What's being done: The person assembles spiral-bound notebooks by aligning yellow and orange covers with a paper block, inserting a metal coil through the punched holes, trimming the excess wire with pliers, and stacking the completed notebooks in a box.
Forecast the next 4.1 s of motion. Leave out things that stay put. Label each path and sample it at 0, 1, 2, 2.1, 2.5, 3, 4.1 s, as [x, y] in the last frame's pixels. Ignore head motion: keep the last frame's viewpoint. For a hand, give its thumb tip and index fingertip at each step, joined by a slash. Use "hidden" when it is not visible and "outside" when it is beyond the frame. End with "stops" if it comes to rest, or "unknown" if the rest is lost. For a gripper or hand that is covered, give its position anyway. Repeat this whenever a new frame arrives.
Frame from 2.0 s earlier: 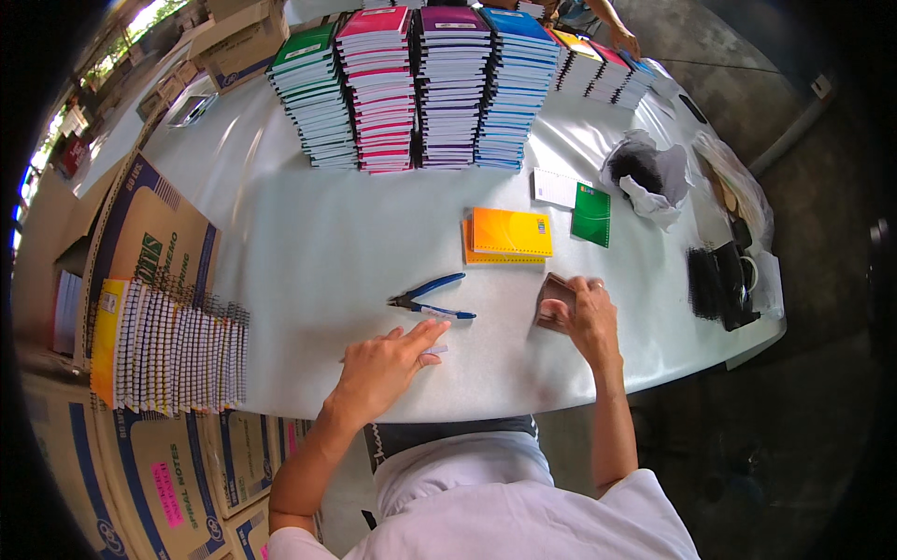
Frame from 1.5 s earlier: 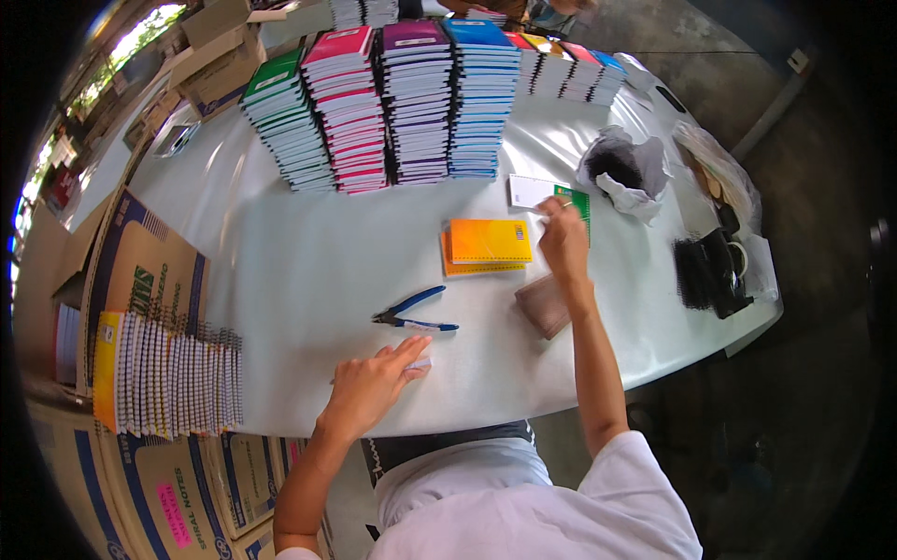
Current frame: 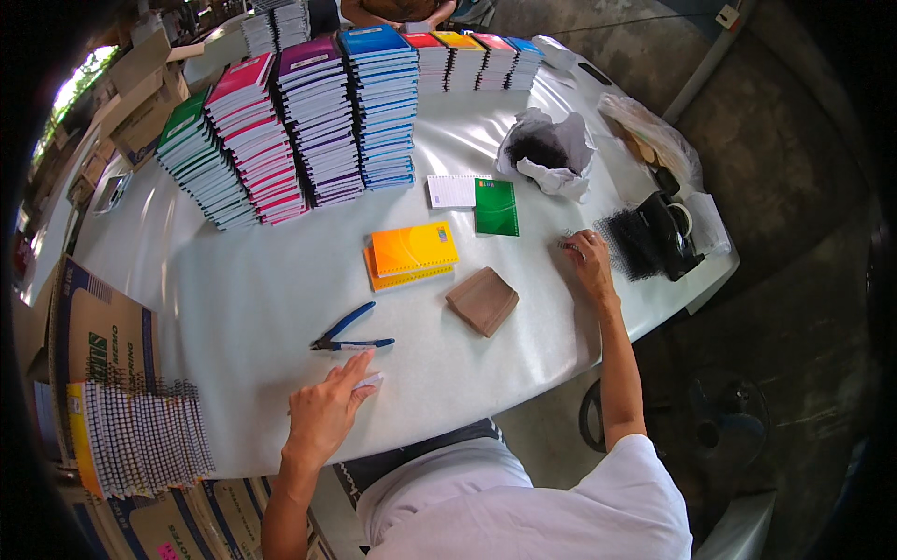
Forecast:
yellow-orange notebook: [362, 382] [354, 378] [360, 394] [359, 391] [348, 382] [340, 379] [349, 368]
brown pad: [482, 301] [482, 301] [392, 372] [398, 368] [375, 358] [364, 352] [348, 353]
black wire coil: [572, 244] [399, 366] [420, 391] [426, 395] [401, 375] [388, 366] [375, 366]
left hand: [371, 392]/[368, 350] [373, 380]/[366, 343] [384, 403]/[350, 329] [384, 403]/[350, 327] [376, 391]/[341, 315] [354, 385]/[312, 315] [353, 373]/[294, 323]
right hand: [569, 249]/[569, 240] [404, 374]/[390, 365] [425, 376]/[407, 374] [426, 367]/[401, 366] [405, 352]/[381, 357] [393, 332]/[374, 340] [369, 351]/[355, 349]

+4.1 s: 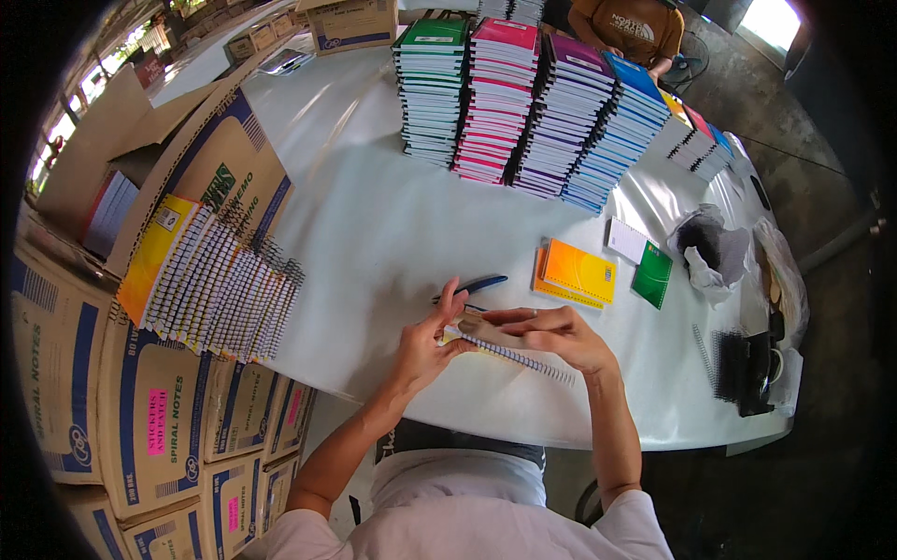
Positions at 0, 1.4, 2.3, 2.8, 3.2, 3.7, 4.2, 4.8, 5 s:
yellow-orange notebook: [476, 343] [416, 297] [287, 236] [168, 258] [151, 254] stops
yellow-orange notebook: [579, 272] [579, 272] [579, 272] [579, 272] [575, 263] [558, 276] [487, 353] stops
blue-handled pliers: [472, 290] [478, 295] [478, 300] [489, 307] stops
brown pad: [498, 332] [621, 350] stops
black wire coil: [516, 356] [428, 291] [287, 259] [177, 260] hidden hidden hidden hidden hidden
black wire coil: hidden hidden hidden hidden hidden hidden [699, 336] [544, 353] [527, 362]
left hand: [473, 349]/[450, 276] [411, 319]/[400, 279] [286, 313]/[252, 238] [177, 334]/[158, 268] [184, 390]/[163, 336] [468, 336]/[433, 278] [473, 368]/[494, 336] [487, 363]/[501, 329] [486, 361]/[501, 322]
right hand: [523, 341]/[502, 331] [484, 327]/[486, 293] [488, 321]/[482, 301] [535, 304]/[530, 281] [584, 274]/[590, 250] [566, 293]/[578, 275] [685, 335]/[695, 326] [545, 358]/[541, 338] [522, 370]/[515, 347]

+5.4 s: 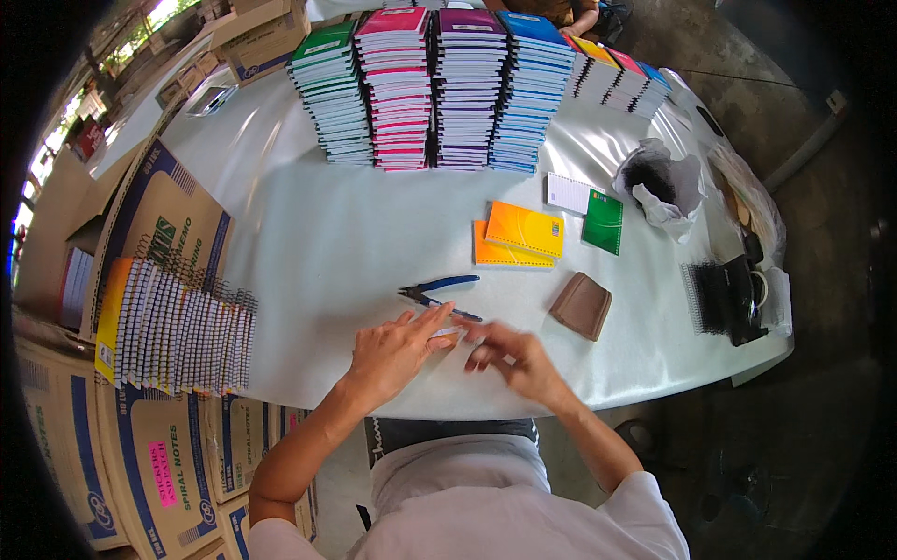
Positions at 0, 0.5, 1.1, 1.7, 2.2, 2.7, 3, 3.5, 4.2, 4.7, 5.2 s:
yellow-orange notebook: [440, 335] [438, 333] [439, 337] [437, 366] [424, 355] [416, 347] [418, 343] [412, 335] [411, 335] [343, 287] [348, 282]
blue-handled pliers: [433, 293] [433, 293] [433, 293] [433, 293] [433, 293] [433, 293] [433, 293] [433, 293] [433, 293] [433, 293] [412, 304]
brown pad: [580, 305] [580, 305] [580, 305] [547, 301] [460, 334] [448, 324] [445, 318] [444, 313] [411, 314] [580, 296] [579, 300]
black wire coil: [476, 336] [470, 328] [483, 332] [492, 370] [492, 352] [479, 345] [473, 338] [465, 331] [443, 335] [360, 277] [361, 281]
left hand: [443, 343]/[452, 301] [441, 346]/[453, 305] [454, 350]/[462, 306] [458, 381]/[472, 317] [432, 365]/[426, 295] [433, 354]/[422, 287] [424, 353]/[411, 285] [419, 340]/[370, 268] [416, 339]/[361, 269] [354, 311]/[345, 271] [365, 316]/[341, 277]
right hand: [481, 361]/[464, 338] [478, 331]/[456, 319] [482, 336]/[477, 324] [554, 346]/[531, 303] [483, 343]/[457, 333] [483, 336]/[459, 327] [474, 322]/[452, 318] [460, 327]/[440, 317] [429, 321]/[416, 312] [580, 315]/[583, 285] [426, 322]/[415, 296]

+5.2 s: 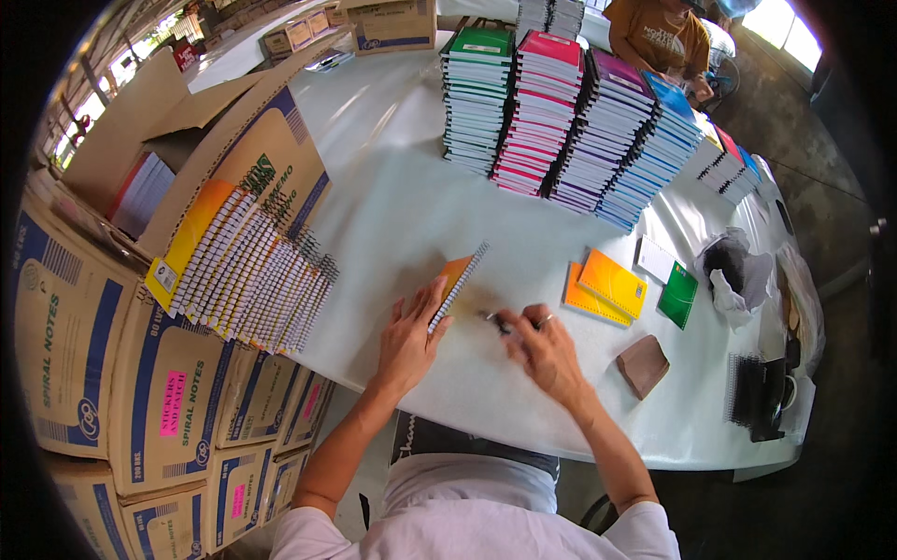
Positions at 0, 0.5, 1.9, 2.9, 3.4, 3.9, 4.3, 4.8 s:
yellow-orange notebook: [451, 284] [454, 289] [172, 237] [182, 237] stops
yellow-orange notebook: [612, 283] [612, 283] [612, 283] [616, 282] [543, 323] [508, 359] [510, 362] [519, 357]
blue-handled pliers: [502, 323] [481, 354] [536, 309] stops
black wire coil: [458, 286] [467, 291] [216, 216] hidden hidden hidden hidden hidden
black wire coil: hidden hidden hidden hidden hidden [731, 364] [707, 339] [575, 346]
left hand: [451, 320]/[440, 275] [447, 322]/[451, 274] [120, 234]/[153, 196] [500, 350]/[510, 291] [534, 332]/[540, 301] [507, 363]/[527, 325] [514, 364]/[527, 332] [524, 366]/[541, 332]
right hand: [507, 343]/[505, 316] [483, 355]/[475, 359] [223, 252]/[195, 246] [632, 290]/[649, 296] [606, 349]/[616, 341] [722, 362]/[730, 365] [704, 338]/[703, 329] [573, 359]/[568, 347]

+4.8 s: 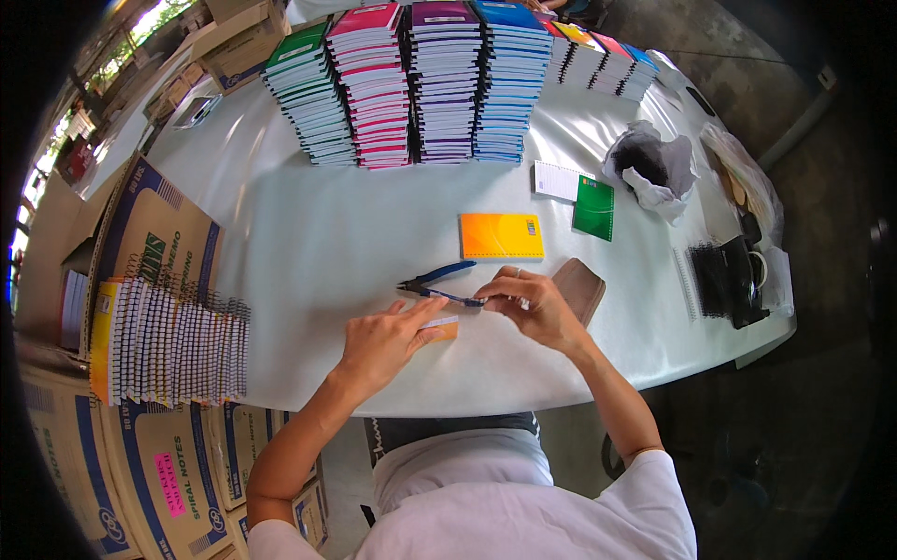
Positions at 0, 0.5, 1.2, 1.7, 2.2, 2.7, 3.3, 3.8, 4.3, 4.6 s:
yellow-orange notebook: [435, 329] [436, 329] [439, 360] [430, 351] [409, 344] [405, 335] [415, 320] [419, 316] [420, 310] [429, 310]
brown pad: [577, 290] [577, 290] [543, 294] [465, 332] [442, 323] [430, 314] [423, 296] [406, 293] [388, 294] [476, 259]
black wire coil: [484, 300] [479, 319] [498, 373] [501, 349] [485, 350] [476, 332] [461, 316] [450, 311] [439, 308] [450, 303]
left hand: [438, 336]/[444, 297] [437, 335]/[440, 293] [465, 372]/[474, 303] [446, 363]/[441, 281] [437, 355]/[428, 276] [426, 344]/[403, 263] [421, 324]/[377, 253] [418, 318]/[365, 253] [412, 311]/[357, 255] [415, 310]/[409, 273]
right hand: [487, 313]/[475, 303] [481, 319]/[476, 308] [553, 331]/[533, 301] [514, 338]/[477, 329] [474, 332]/[452, 323] [463, 324]/[443, 314] [453, 304]/[437, 297] [442, 296]/[425, 292] [414, 302]/[400, 295] [490, 281]/[484, 261]

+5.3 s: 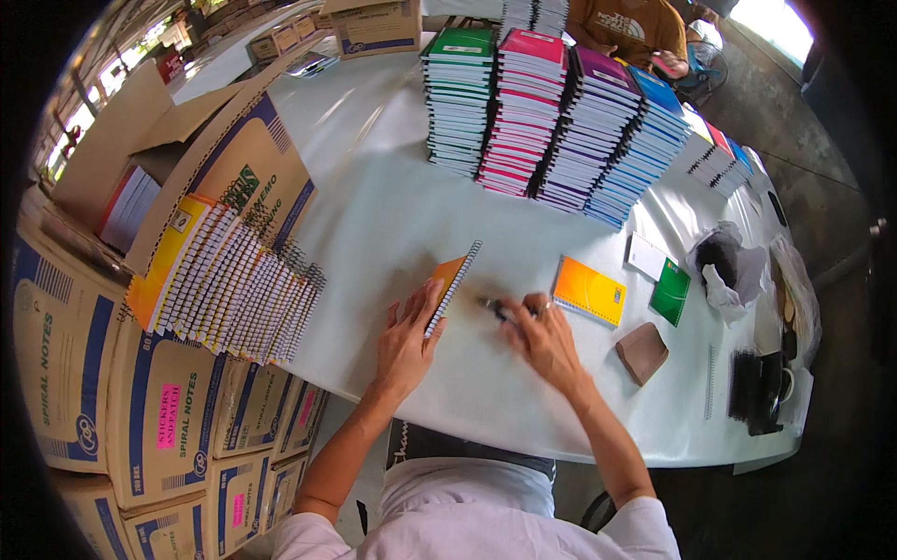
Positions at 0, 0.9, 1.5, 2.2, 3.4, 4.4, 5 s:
yellow-orange notebook: [447, 284] [413, 269] [166, 285] [164, 251] stops
yellow-orange notebook: [590, 291] [590, 291] [590, 291] [590, 291] [492, 372] [499, 367] [496, 376]
blue-handled pliers: [499, 309] [483, 332] [523, 313] stops
black wire coil: [454, 287] [431, 278] [188, 261] hidden hidden hidden hidden
black wire coil: hidden hidden hidden hidden hidden [555, 381] [567, 412]
left hand: [443, 319]/[436, 277] [402, 316]/[418, 263] [183, 334]/[168, 259] [239, 407]/[199, 361] [529, 386]/[543, 344] [532, 382]/[549, 338] [528, 411]/[555, 366]
right hand: [504, 332]/[503, 303] [491, 328]/[482, 325] [547, 312]/[541, 287] [599, 295]/[610, 279] [618, 366]/[633, 346] [566, 389]/[559, 378] [629, 374]/[632, 344]

